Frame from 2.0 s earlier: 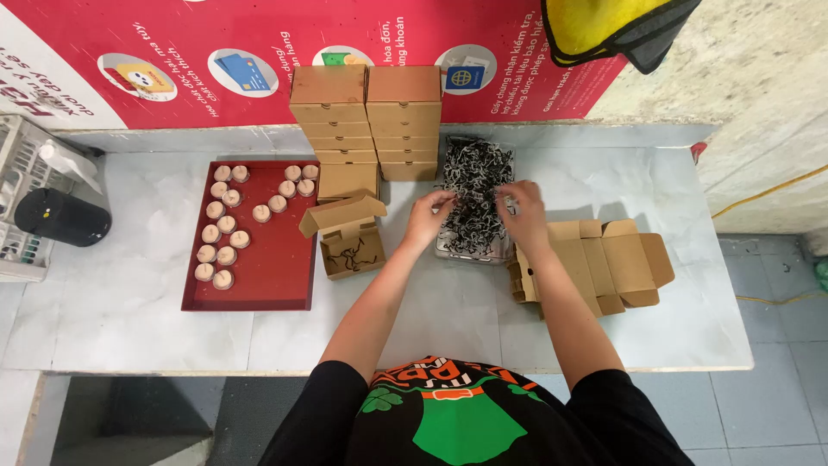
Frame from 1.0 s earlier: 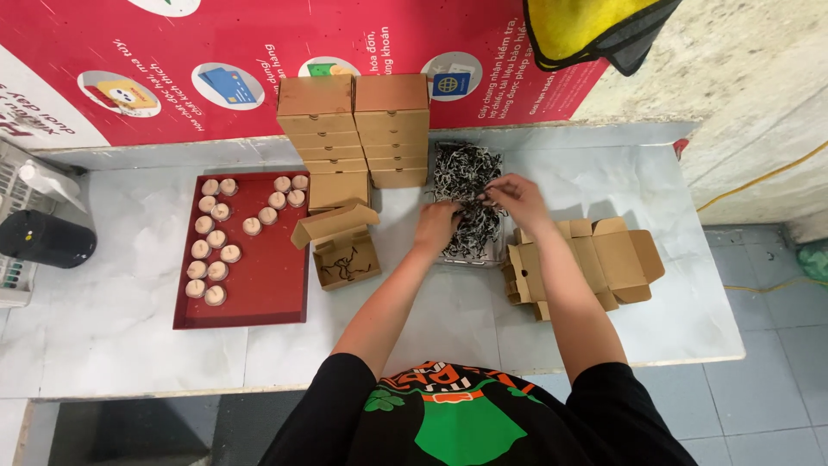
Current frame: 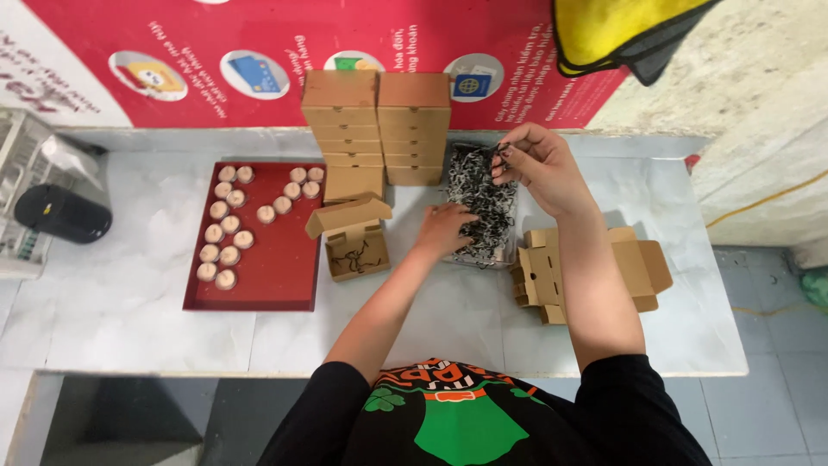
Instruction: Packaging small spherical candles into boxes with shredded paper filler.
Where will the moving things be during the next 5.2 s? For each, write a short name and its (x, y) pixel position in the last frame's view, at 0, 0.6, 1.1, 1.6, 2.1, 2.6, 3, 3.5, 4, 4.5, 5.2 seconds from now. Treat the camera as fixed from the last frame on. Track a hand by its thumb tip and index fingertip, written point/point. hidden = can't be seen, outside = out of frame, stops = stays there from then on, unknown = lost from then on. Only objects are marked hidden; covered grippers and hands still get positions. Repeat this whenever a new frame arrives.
tuft of black shredded paper: (502, 158) (353, 227) (351, 252) (363, 251) (366, 247) (355, 250) stops
left hand: (468, 242)/(474, 217) (350, 235)/(352, 227) (341, 259)/(335, 242) (360, 267)/(357, 263) (358, 258)/(356, 249) (484, 255)/(485, 246) (488, 242)/(475, 241) (490, 235)/(475, 231) (494, 184)/(478, 147) (482, 194)/(480, 183) (475, 200)/(473, 200)
right hand: (506, 150)/(505, 146) (365, 213)/(360, 213) (384, 234)/(370, 226) (427, 213)/(419, 211) (484, 203)/(481, 185) (469, 182)/(468, 152) (483, 218)/(470, 206) (473, 175)/(477, 166) (496, 170)/(497, 168) (506, 172)/(503, 162) (522, 155)/(519, 153)

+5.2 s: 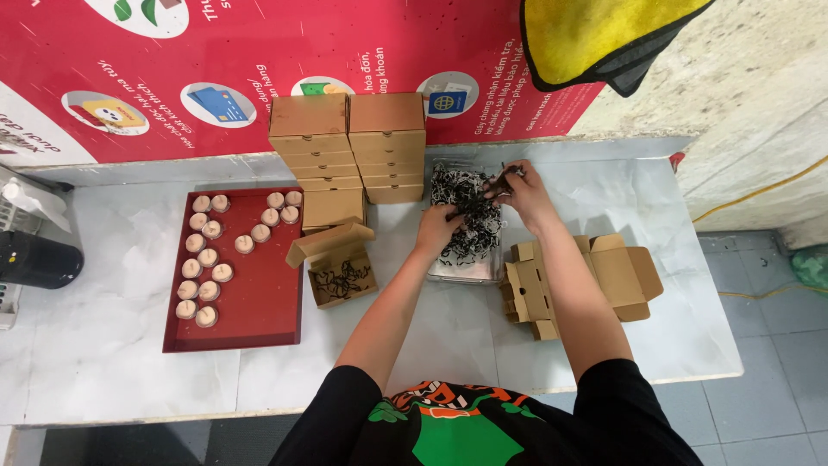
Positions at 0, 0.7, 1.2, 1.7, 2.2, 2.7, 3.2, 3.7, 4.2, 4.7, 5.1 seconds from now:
tuft of black shredded paper: (501, 185) (492, 184) (492, 184) (527, 156) (514, 161) (495, 175) (370, 241) (342, 274) stops
left hand: (462, 218)/(461, 218) (482, 195)/(475, 169) (483, 198)/(467, 170) (467, 228)/(472, 219) (496, 236)/(473, 185) (401, 235)/(403, 241) (246, 292)/(260, 303) (270, 294)/(289, 287) (404, 265)/(418, 258) (446, 251)/(448, 236) (475, 250)/(476, 230)
right hand: (507, 172)/(504, 170) (496, 174)/(491, 175) (496, 178)/(490, 178) (533, 141)/(525, 144) (522, 138)/(523, 153) (502, 157)/(500, 170) (362, 230)/(358, 234) (345, 269)/(335, 254) (415, 268)/(409, 255) (484, 230)/(473, 221) (471, 205)/(472, 200)

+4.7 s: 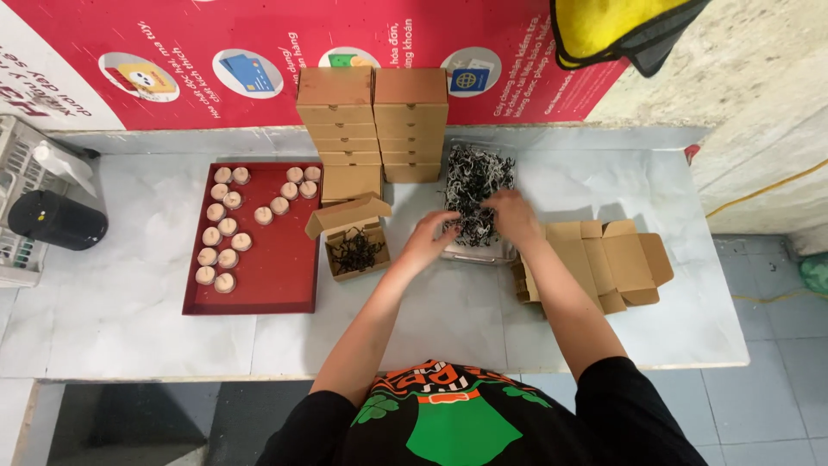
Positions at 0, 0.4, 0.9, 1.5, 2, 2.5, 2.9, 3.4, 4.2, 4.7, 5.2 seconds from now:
small clear plastic bag: hidden hidden hidden hidden hidden hidden hidden hidden (476, 204) (394, 213) (316, 253)
pile of black and white shredded paper: (479, 194) (479, 190) (480, 195) (468, 195) (468, 195) (468, 195) (473, 189) (473, 172) stops
tuft of black shredded paper: hidden hidden (516, 153) (443, 178) (346, 244) hidden hidden hidden hidden hidden hidden
left hand: (456, 229)/(458, 214) (484, 230)/(486, 211) (489, 218)/(479, 200) (433, 228)/(414, 181) (330, 247)/(329, 240) (375, 264)/(369, 257) (380, 260)/(373, 260) (377, 261)/(366, 245) (356, 259)/(348, 243) (402, 280)/(385, 244) (305, 257)/(307, 253)
right hand: (494, 211)/(483, 202) (481, 187)/(482, 182) (523, 150)/(525, 149) (446, 175)/(444, 170) (366, 235)/(358, 229) (426, 203)/(417, 200) (479, 222)/(471, 224) (466, 240)/(461, 186) (485, 206)/(484, 200) (407, 222)/(406, 223) (330, 265)/(322, 217)

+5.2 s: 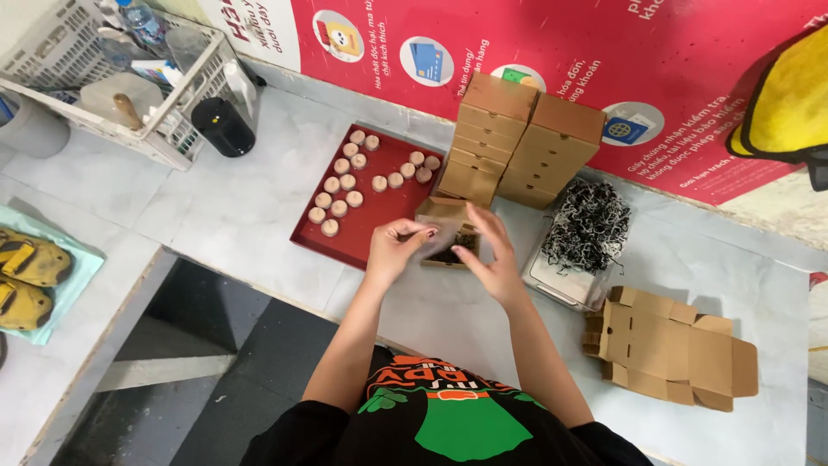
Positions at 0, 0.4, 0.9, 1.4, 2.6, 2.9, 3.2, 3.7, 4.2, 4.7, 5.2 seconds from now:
small round pale candle: (353, 198) (353, 198) (353, 198) (353, 198) (416, 213) (473, 230) (489, 237) (480, 258) (483, 271) (473, 255) (453, 247)
small clear plastic bag: (439, 233) (395, 230) (383, 245) (371, 229) (345, 213) (394, 226) (450, 245) (475, 262) (489, 262) (475, 257) (454, 243)
left hand: (428, 233)/(430, 230) (394, 223)/(395, 226) (375, 228)/(380, 210) (354, 218)/(354, 218) (317, 219)/(320, 217) (373, 233)/(376, 227) (431, 254)/(435, 247) (474, 283)/(478, 276) (477, 265)/(476, 258) (453, 254)/(448, 245) (428, 241)/(428, 240)
right hand: (457, 249)/(471, 205) (417, 231)/(415, 207) (392, 238)/(393, 234) (386, 246)/(388, 247) (410, 222)/(419, 206) (469, 240)/(480, 220) (493, 251)/(500, 226) (490, 265)/(482, 255) (506, 272)/(498, 256) (502, 263)/(495, 260) (477, 251)/(479, 249)

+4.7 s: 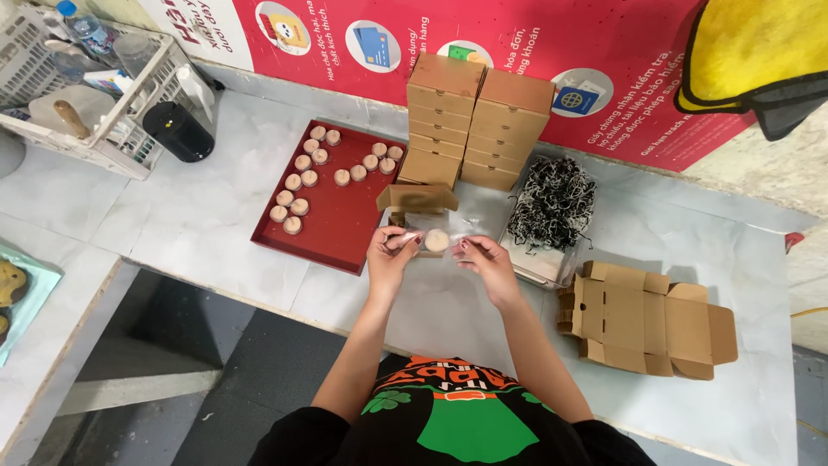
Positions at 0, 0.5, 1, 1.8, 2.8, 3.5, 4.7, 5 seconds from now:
small brown cardboard box: (417, 224) (417, 224) (414, 235) (424, 238) (451, 242) (457, 240) (429, 164) (430, 165)
small round pale candle: (437, 241) (421, 235) (413, 243) (425, 241) (450, 244) hidden hidden hidden
small clear plastic bag: (437, 242) (420, 232) (413, 243) (424, 242) (447, 243) hidden hidden hidden
left hand: (414, 240)/(408, 231) (393, 231)/(393, 230) (391, 242)/(381, 228) (425, 272)/(386, 213) (447, 267)/(415, 211) (447, 262)/(423, 211) (408, 162)/(400, 144) (406, 160)/(401, 145)
right hand: (466, 246)/(459, 244) (445, 237)/(447, 236) (430, 241)/(446, 224) (465, 229)/(459, 215) (501, 236)/(492, 220) (482, 258)/(492, 221) (441, 186)/(447, 160) (443, 187)/(448, 159)

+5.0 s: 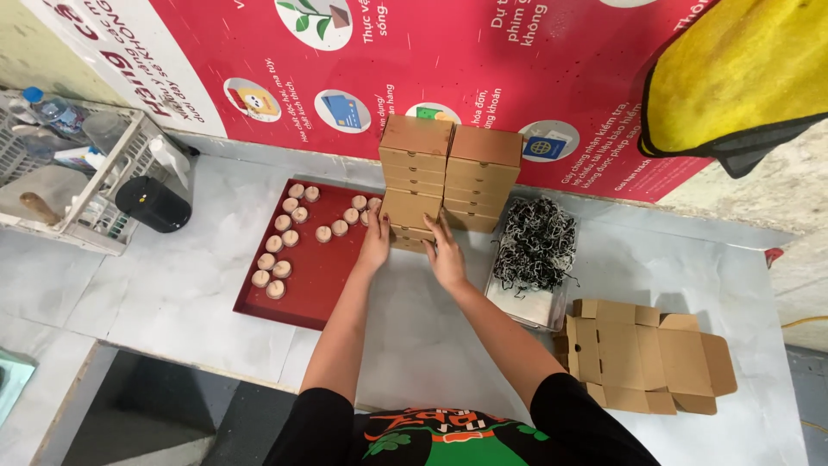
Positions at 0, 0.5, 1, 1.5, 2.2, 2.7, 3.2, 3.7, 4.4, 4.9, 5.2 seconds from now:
flat cardboard box blank: (647, 357) (647, 357) (649, 363) (670, 356) (446, 284) (426, 304) (431, 304) (423, 303) stops
left hand: (386, 215)/(380, 200) (431, 267)/(411, 238) (558, 372)/(570, 351) (577, 375)/(580, 356) (411, 322)/(415, 311) (373, 338)/(368, 309) (411, 337)/(393, 290) (410, 336)/(397, 288) (412, 333)/(394, 285) (409, 333)/(399, 284) (399, 374)/(392, 287)
right hand: (424, 242)/(427, 215) (478, 282)/(487, 255) (573, 356)/(578, 345) (647, 356)/(652, 356) (442, 354)/(439, 347) (431, 367)/(423, 351) (432, 367)/(424, 348) (449, 304)/(467, 278) (461, 286)/(454, 269) (441, 329)/(440, 277) (438, 330)/(440, 280)

